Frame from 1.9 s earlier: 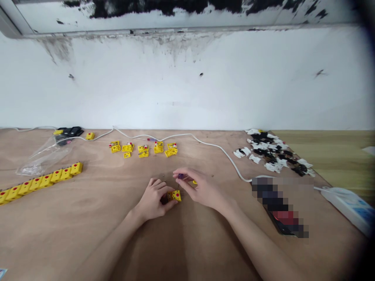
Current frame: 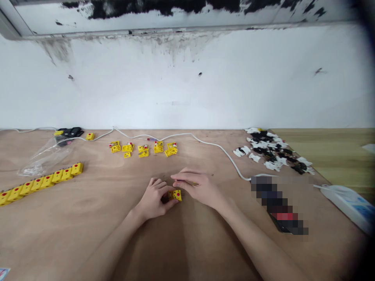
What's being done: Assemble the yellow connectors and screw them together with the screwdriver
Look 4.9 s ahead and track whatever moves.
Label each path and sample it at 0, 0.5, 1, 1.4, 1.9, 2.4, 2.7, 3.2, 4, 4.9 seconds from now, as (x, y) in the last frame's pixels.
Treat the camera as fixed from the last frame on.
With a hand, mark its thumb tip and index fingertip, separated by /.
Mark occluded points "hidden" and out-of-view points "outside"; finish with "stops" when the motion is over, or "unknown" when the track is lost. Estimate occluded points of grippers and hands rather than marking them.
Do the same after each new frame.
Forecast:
small purple and red screwdriver: (176, 182) (178, 178) (178, 181) (179, 179) (179, 180) (184, 173) (187, 167) (179, 167) stops
left hand: (178, 201)/(178, 192) (178, 201)/(178, 192) (177, 201)/(177, 192) (178, 201)/(177, 192) (177, 201)/(177, 193) (178, 201)/(176, 193) (177, 201)/(177, 191) (177, 201)/(177, 191) (162, 181)/(164, 180) unknown
right hand: (177, 181)/(169, 178) (177, 181)/(170, 174) (177, 184)/(174, 181) (179, 181)/(170, 174) (180, 178)/(175, 177) (180, 176)/(182, 177) (183, 166)/(186, 170) (178, 166)/(178, 167) (181, 164)/(181, 164) (182, 161)/(181, 164)

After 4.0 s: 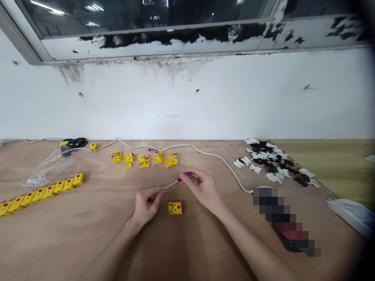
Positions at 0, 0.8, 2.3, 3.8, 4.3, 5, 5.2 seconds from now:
small purple and red screwdriver: (179, 180) (179, 179) (180, 180) (177, 197) (174, 198) (179, 199) (180, 200)
right hand: (181, 175)/(181, 176) (182, 172)/(181, 175) (186, 178)/(184, 166) (177, 198)/(167, 193) (175, 200)/(163, 191) (179, 201)/(169, 188) (181, 205)/(171, 191)

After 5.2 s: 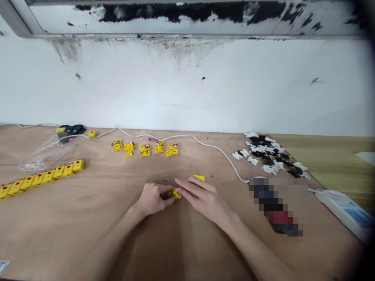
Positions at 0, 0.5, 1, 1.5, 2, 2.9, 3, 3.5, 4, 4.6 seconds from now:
yellow connector cover: (199, 178) (199, 178) (199, 178) (199, 178) (198, 182) (195, 190) (192, 190) (192, 190) (182, 192) (178, 194)
small purple and red screwdriver: (181, 186) (183, 190) (182, 188) (182, 188) (189, 181) hidden hidden hidden hidden hidden
right hand: (182, 191)/(173, 178) (185, 189)/(177, 179) (184, 191)/(174, 178) (182, 190)/(175, 183) (190, 177)/(189, 172) (195, 191)/(189, 185) (197, 195)/(189, 183) (196, 197)/(188, 185) (188, 197)/(184, 187) (182, 199)/(177, 189)

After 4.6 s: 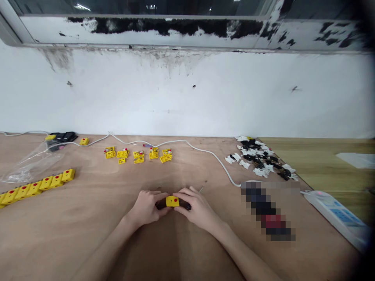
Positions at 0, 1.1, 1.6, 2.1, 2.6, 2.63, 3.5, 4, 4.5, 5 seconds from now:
yellow connector base with red button: (172, 204) (174, 204) (174, 204) (174, 204) (174, 204) (174, 204) (176, 209) stops
yellow connector cover: (172, 201) (173, 201) (173, 201) (173, 201) (173, 201) (173, 201) (176, 206) stops
small purple and red screwdriver: hidden (205, 184) (212, 184) (195, 192) (194, 192) (193, 193) (192, 196) (191, 197) (189, 197) (177, 200)
left hand: (169, 208)/(171, 199) (156, 187)/(159, 188) (160, 191)/(160, 198) (169, 200)/(171, 201) (171, 201)/(171, 202) (171, 201)/(171, 202) (176, 214)/(175, 203) stops
right hand: (177, 207)/(172, 196) (209, 183)/(204, 180) (213, 183)/(219, 177) (202, 190)/(209, 186) (202, 191)/(203, 184) (202, 192)/(203, 183) (195, 197)/(199, 187) (194, 197)/(199, 187) (192, 198)/(195, 188) (184, 200)/(174, 192)

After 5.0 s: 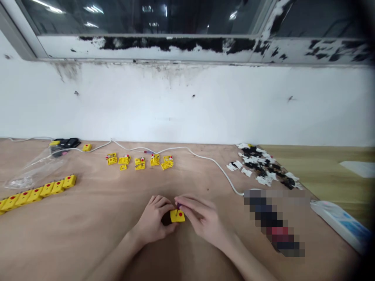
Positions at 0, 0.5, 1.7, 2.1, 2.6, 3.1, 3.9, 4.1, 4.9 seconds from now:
right hand: (185, 206)/(175, 198) (180, 210)/(167, 200) (192, 207)/(188, 210) (190, 211)/(187, 208) (185, 218)/(185, 215) (192, 209)/(188, 212) (185, 212)/(184, 216) (189, 214)/(187, 215) (184, 212)/(185, 211)

